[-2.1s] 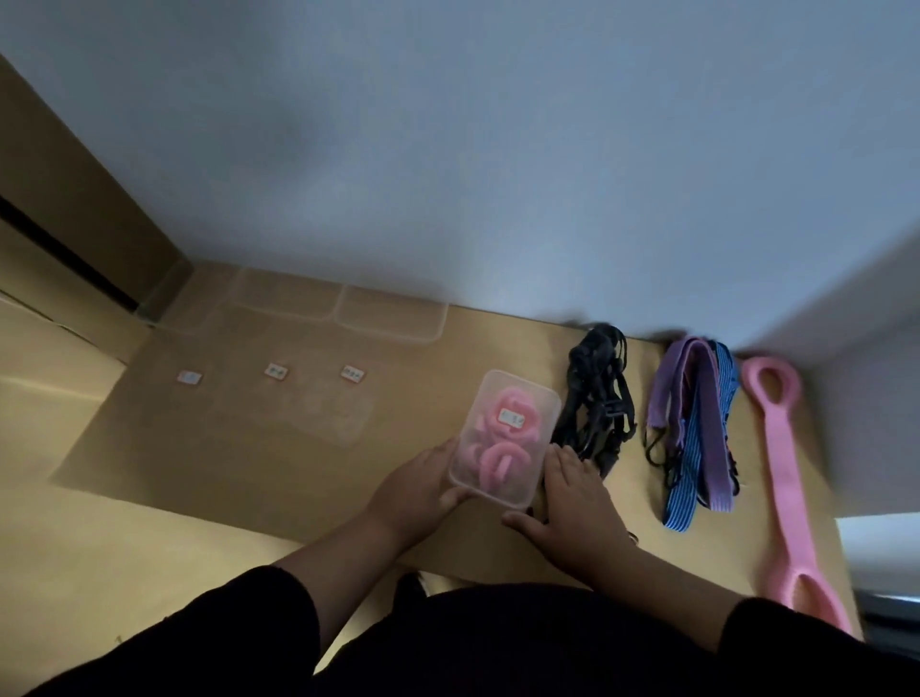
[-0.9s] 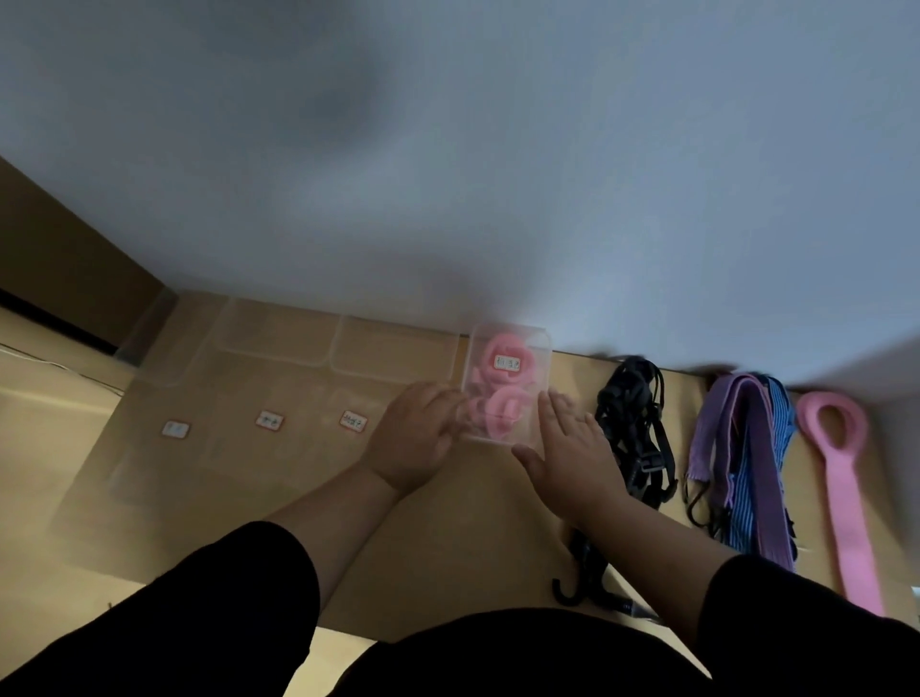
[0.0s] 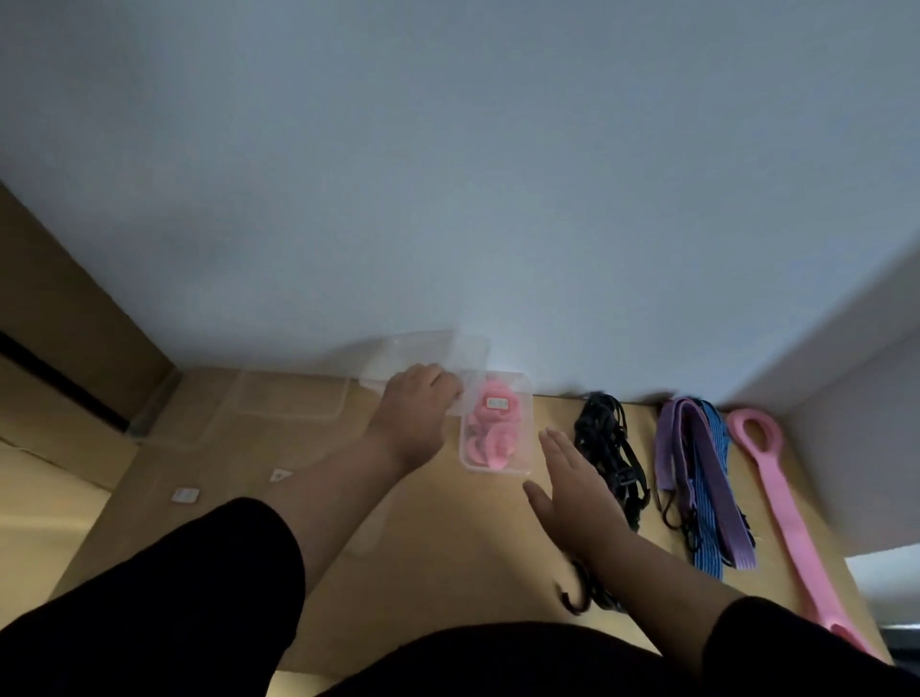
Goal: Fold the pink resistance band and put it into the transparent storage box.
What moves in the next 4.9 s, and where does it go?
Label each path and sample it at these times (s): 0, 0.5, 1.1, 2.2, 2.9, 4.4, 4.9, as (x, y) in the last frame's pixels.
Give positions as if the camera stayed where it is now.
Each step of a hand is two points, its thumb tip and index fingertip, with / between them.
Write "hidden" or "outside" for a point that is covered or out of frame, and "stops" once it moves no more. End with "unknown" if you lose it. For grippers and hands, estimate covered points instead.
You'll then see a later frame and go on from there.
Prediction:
open transparent storage box: (425, 368) (508, 489) (498, 570) stops
pink resistance band: (791, 525) (791, 525) (791, 525) (791, 525) (776, 535) (847, 526) (813, 549)
left hand: (432, 421)/(449, 406) (459, 536)/(474, 549) (451, 626)/(453, 627) (737, 665)/(728, 587) outside/(849, 674) outside outside
right hand: (527, 478)/(545, 426) (534, 558)/(543, 470) (541, 669)/(552, 567) (777, 681)/(771, 591) outside/(860, 667) outside outside

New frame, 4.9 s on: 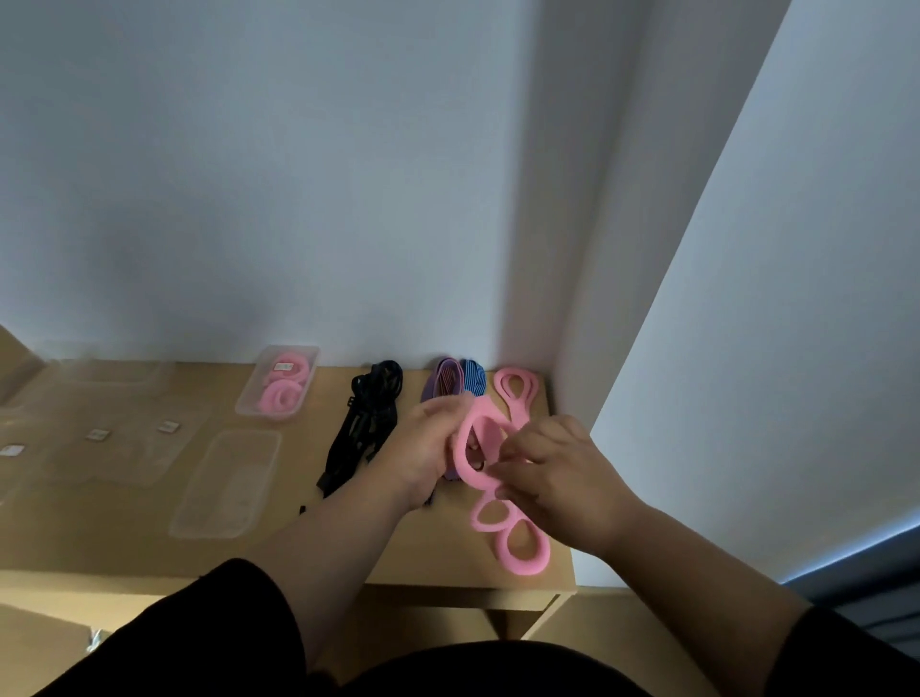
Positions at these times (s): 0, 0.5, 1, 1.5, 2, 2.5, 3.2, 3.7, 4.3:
pink resistance band: (483, 448) (484, 444) (481, 428) (491, 450) (487, 453) (489, 460) (491, 467) (501, 467) (498, 463)
left hand: (471, 396)/(491, 409) (498, 409)/(502, 396) (484, 402)/(490, 393) (493, 415)/(502, 442) (490, 437)/(508, 428) (491, 442)/(503, 422) (489, 454)/(505, 436) (498, 455)/(509, 454) (494, 480)/(498, 466)
right hand: (502, 495)/(492, 470) (504, 406)/(500, 389) (493, 369)/(489, 376) (494, 378)/(486, 380) (506, 436)/(497, 426) (498, 465)/(483, 447) (493, 467)/(492, 452) (499, 457)/(499, 440) (505, 437)/(495, 415)

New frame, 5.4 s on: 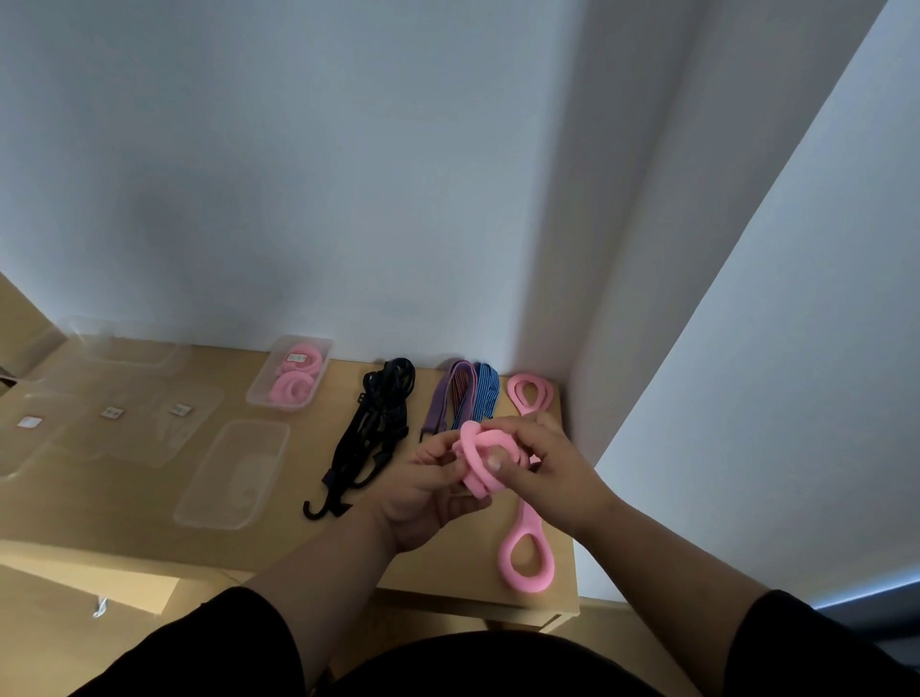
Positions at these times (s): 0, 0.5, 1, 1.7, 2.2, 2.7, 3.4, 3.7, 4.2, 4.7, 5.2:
pink resistance band: (489, 457) (475, 476) (448, 488) (437, 482) (400, 455) (294, 428) (199, 442) (234, 447) (252, 436) stops
left hand: (472, 456)/(489, 435) (465, 475)/(472, 432) (442, 492)/(433, 478) (413, 505)/(411, 489) (385, 481)/(379, 461) (292, 433)/(295, 419) (196, 446)/(205, 416) (228, 451)/(239, 426) (247, 438)/(252, 415) (249, 439)/(262, 427) (252, 439)/(257, 434)
right hand: (484, 457)/(475, 428) (467, 488)/(477, 474) (454, 489)/(454, 480) (444, 471)/(445, 469) (416, 450)/(415, 446) (303, 421)/(312, 391) (205, 433)/(211, 426) (234, 441)/(244, 432) (257, 450)/(264, 439) (257, 431)/(265, 430) (264, 433)/(266, 430)

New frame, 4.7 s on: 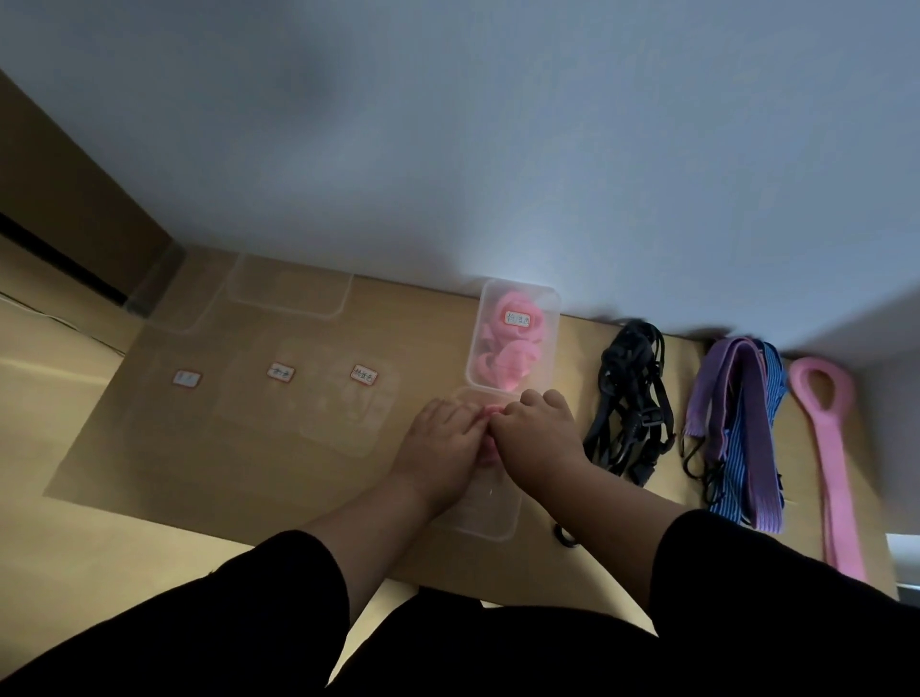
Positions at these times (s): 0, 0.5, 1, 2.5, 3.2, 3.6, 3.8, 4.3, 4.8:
pink resistance band: (492, 435) (492, 445) (509, 428) (501, 444) stops
pink resistance band: (838, 492) (838, 492) (838, 492) (821, 499) (858, 492) (914, 467) outside (885, 460) outside
left hand: (487, 444)/(486, 418) (492, 445)/(482, 428) (518, 446)/(509, 397) (880, 694)/(847, 648) outside/(898, 555) outside outside outside outside
right hand: (492, 431)/(494, 425) (497, 431)/(499, 427) (524, 444)/(526, 420) (917, 644)/(881, 609) outside outside outside outside outside

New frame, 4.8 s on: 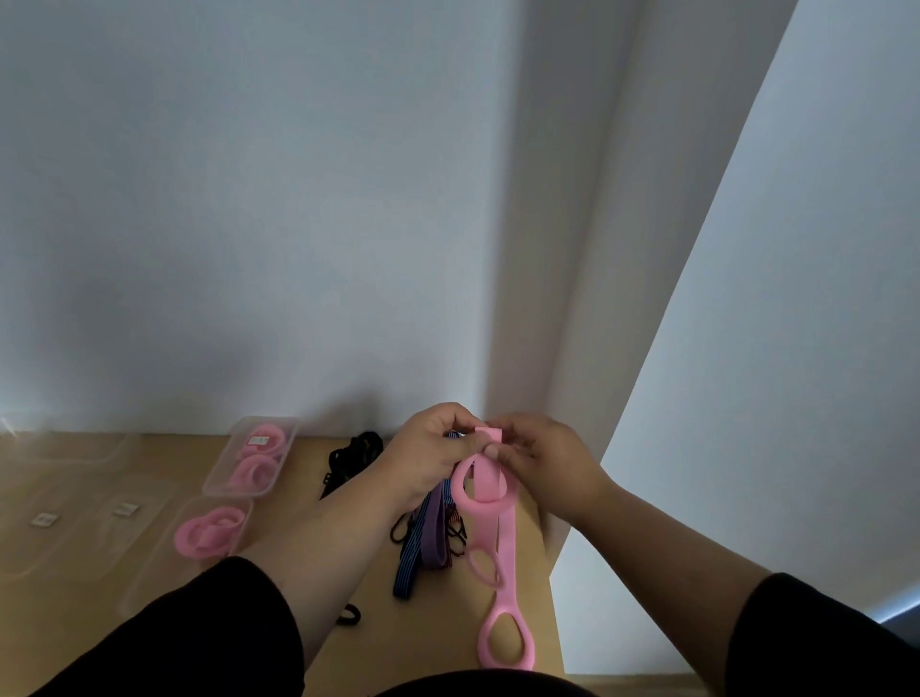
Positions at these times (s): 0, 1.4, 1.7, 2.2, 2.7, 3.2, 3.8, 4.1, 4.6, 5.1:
pink resistance band: (484, 486) (474, 489) (477, 494) (478, 494) (486, 493) (486, 482) (477, 468) (481, 469) (463, 466) (394, 497)
left hand: (484, 438)/(481, 434) (462, 476)/(494, 456) (483, 478)/(502, 462) (481, 477)/(496, 456) (491, 499)/(505, 485) (478, 512)/(482, 497) (468, 472)/(486, 452) (473, 469)/(487, 453) (466, 476)/(470, 451) (396, 505)/(408, 485)
right hand: (484, 443)/(479, 435) (480, 479)/(475, 470) (480, 498)/(468, 481) (484, 514)/(466, 482) (489, 490)/(491, 487) (497, 460)/(487, 470) (500, 449)/(481, 455) (483, 460)/(468, 454) (485, 451)/(465, 455) (408, 475)/(398, 477)

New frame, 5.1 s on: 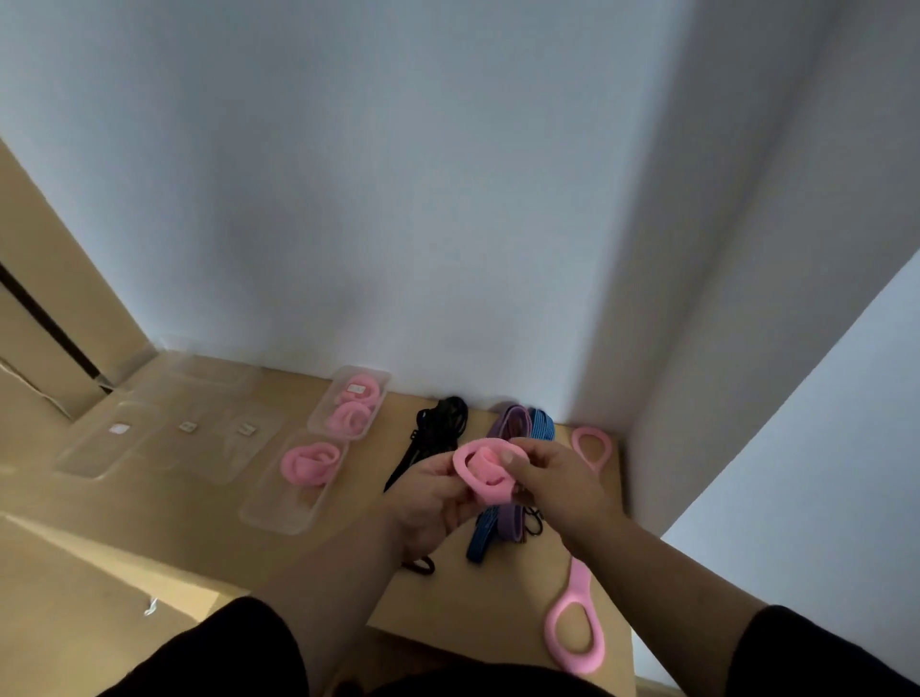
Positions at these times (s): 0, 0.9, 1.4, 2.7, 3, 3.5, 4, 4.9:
pink resistance band: (489, 469) (278, 479) (279, 487) (282, 492) (289, 496) stops
pink resistance band: (581, 553) (581, 553) (581, 553) (581, 553) (581, 553) (581, 553) (581, 553) (588, 523)
left hand: (486, 476)/(498, 458) (271, 476)/(274, 457) (270, 478)/(279, 468) (280, 487)/(307, 456) (306, 484)/(329, 450) (423, 533)/(444, 494) (544, 626)/(554, 608) (570, 597)/(571, 602)
right hand: (501, 449)/(491, 449) (265, 484)/(276, 471) (267, 497)/(284, 504) (276, 496)/(311, 477) (299, 495)/(337, 465) (424, 543)/(449, 506) (566, 651)/(570, 618) (592, 607)/(591, 594)

